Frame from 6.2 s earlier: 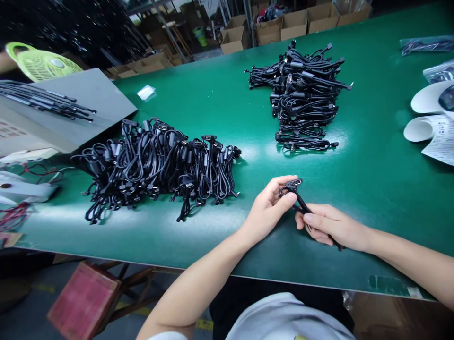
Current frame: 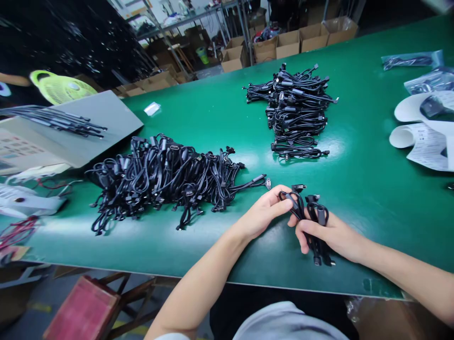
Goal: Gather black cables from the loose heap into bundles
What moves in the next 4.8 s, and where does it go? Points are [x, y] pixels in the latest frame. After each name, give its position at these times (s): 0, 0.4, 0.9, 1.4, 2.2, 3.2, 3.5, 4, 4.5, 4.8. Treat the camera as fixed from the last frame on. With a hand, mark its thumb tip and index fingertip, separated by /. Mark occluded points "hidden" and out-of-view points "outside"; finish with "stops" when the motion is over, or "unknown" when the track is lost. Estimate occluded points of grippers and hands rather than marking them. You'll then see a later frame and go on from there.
bunch of black cables: [313, 223] [313, 232] [313, 231] [341, 186] [340, 202] [318, 226] [317, 226] [322, 223] [317, 219] [327, 200]
left hand: [296, 202]/[295, 199] [292, 195]/[297, 191] [298, 201]/[303, 195] [319, 230]/[316, 228] [255, 186]/[255, 181] [280, 189]/[286, 180] [279, 186]/[288, 183] [290, 201]/[280, 180] [296, 207]/[290, 184] [304, 211]/[299, 199]
right hand: [298, 223]/[292, 228] [297, 223]/[291, 235] [300, 214]/[291, 225] [334, 174]/[322, 173] [317, 205]/[312, 202] [299, 229]/[305, 242] [300, 228]/[303, 241] [306, 227]/[307, 239] [302, 227]/[299, 223] [310, 204]/[313, 197]

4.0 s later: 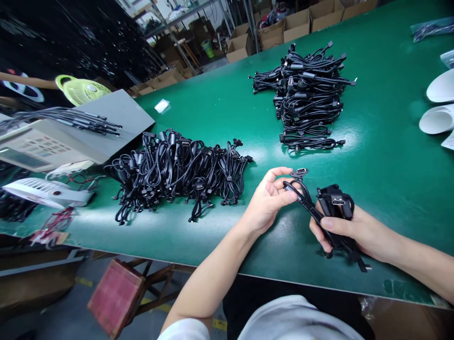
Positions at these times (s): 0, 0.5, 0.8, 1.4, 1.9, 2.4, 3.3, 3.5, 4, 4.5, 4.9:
bunch of black cables: [338, 219] [332, 215] [344, 194] [366, 184] [364, 184] [364, 190] [344, 202] [350, 193] [343, 215] [342, 214] [338, 212]
left hand: [301, 195]/[290, 172] [308, 201]/[301, 177] [317, 206]/[311, 193] [333, 229]/[327, 225] [332, 227]/[327, 225] [330, 230]/[330, 227] [284, 187]/[285, 166] [335, 228]/[329, 200] [312, 203]/[306, 198] [309, 200]/[302, 189] [302, 198]/[303, 174]
right hand: [319, 223]/[320, 235] [314, 222]/[311, 218] [324, 198]/[327, 190] [339, 188]/[345, 184] [339, 187]/[344, 184] [335, 200]/[340, 190] [323, 196]/[316, 193] [330, 191]/[328, 191] [332, 233]/[329, 233] [325, 226]/[326, 226] [321, 222]/[321, 221]

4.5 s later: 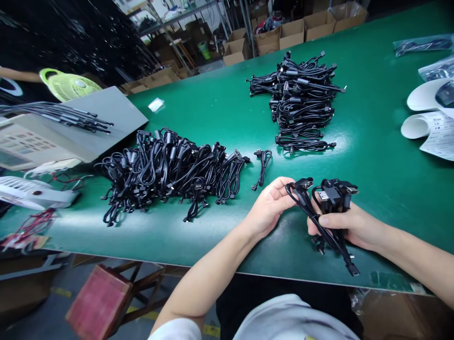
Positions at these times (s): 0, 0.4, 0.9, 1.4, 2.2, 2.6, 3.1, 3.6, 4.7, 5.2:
bunch of black cables: [332, 210] [329, 208] [349, 180] [357, 181] [341, 166] [308, 140] [311, 147] stops
folded black cable: [262, 167] [262, 167] [262, 167] [262, 167] [261, 166] [262, 166] [302, 195] [306, 205] [314, 198] [311, 192]
left hand: [302, 197]/[296, 187] [296, 194]/[297, 173] [320, 218]/[312, 208] [331, 234]/[323, 225] [257, 179]/[259, 163] [270, 178]/[270, 160] [306, 207]/[311, 186] [314, 206]/[296, 196] [308, 202]/[302, 191] [298, 197]/[304, 180]
right hand: [317, 221]/[318, 221] [313, 217]/[313, 217] [324, 186]/[322, 185] [327, 188]/[331, 185] [348, 165]/[333, 150] [294, 144]/[296, 104] [299, 207]/[289, 189] [308, 216]/[308, 217] [313, 203]/[316, 210] [311, 202]/[311, 201]

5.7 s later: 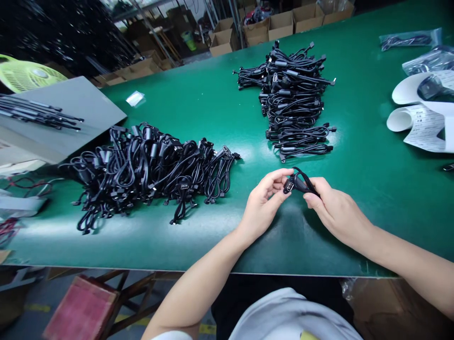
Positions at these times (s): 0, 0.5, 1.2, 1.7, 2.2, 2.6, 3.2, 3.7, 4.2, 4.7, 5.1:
folded black cable: [305, 185] [320, 189] [348, 179] [356, 187] [333, 200] [329, 204] [327, 205] [324, 208] [324, 209] [326, 214] [364, 180]
folded black cable: hidden hidden hidden hidden [231, 179] [241, 185] [296, 190] [293, 192] [296, 199] [300, 204] [339, 177]
folded black cable: hidden hidden hidden hidden [241, 180] [250, 182] [254, 185] stops
left hand: [291, 191]/[292, 172] [302, 198]/[301, 183] [312, 214]/[313, 211] [283, 191]/[288, 191] [240, 178]/[235, 170] [249, 182]/[247, 171] [290, 187]/[279, 177] [291, 189]/[278, 178] [295, 198]/[284, 181] [298, 205]/[294, 182] [321, 225]/[314, 208]
right hand: [306, 193]/[304, 193] [310, 186]/[313, 182] [323, 190]/[333, 179] [327, 192]/[329, 195] [305, 195]/[299, 202] [302, 200]/[296, 208] [303, 200]/[299, 211] [297, 204]/[303, 214] [299, 205]/[296, 216] [302, 212]/[295, 219] [336, 170]/[329, 169]

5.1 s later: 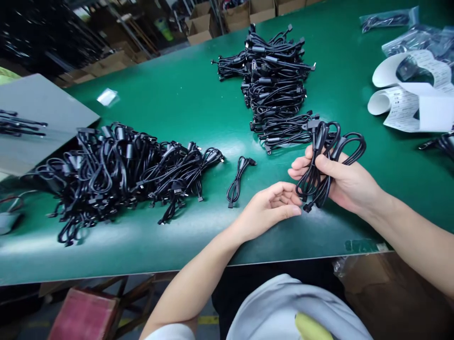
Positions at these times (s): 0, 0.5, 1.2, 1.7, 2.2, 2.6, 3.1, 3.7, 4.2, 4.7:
folded black cable: [340, 162] [348, 165] [358, 166] outside outside [285, 186] [295, 188] [292, 193] [299, 190] [295, 187]
folded black cable: [317, 162] [326, 152] [336, 153] outside outside hidden hidden hidden hidden hidden
folded black cable: [238, 180] [238, 180] [238, 180] [241, 178] [243, 160] [245, 169] [258, 175] [261, 181] [273, 182] [275, 189]
left hand: [303, 211]/[299, 195] [299, 200]/[293, 195] [297, 197]/[296, 194] [244, 181]/[236, 171] [252, 176]/[250, 173] [265, 177]/[264, 173] [260, 172]/[252, 162] [264, 178]/[258, 167] [264, 175]/[259, 164] [270, 178]/[268, 164]
right hand: [313, 155]/[308, 155] [327, 153]/[312, 154] [328, 156]/[315, 156] outside outside [262, 186]/[267, 197] [271, 184]/[276, 191] [270, 187]/[266, 194] [274, 180]/[270, 187] [271, 188]/[273, 190]

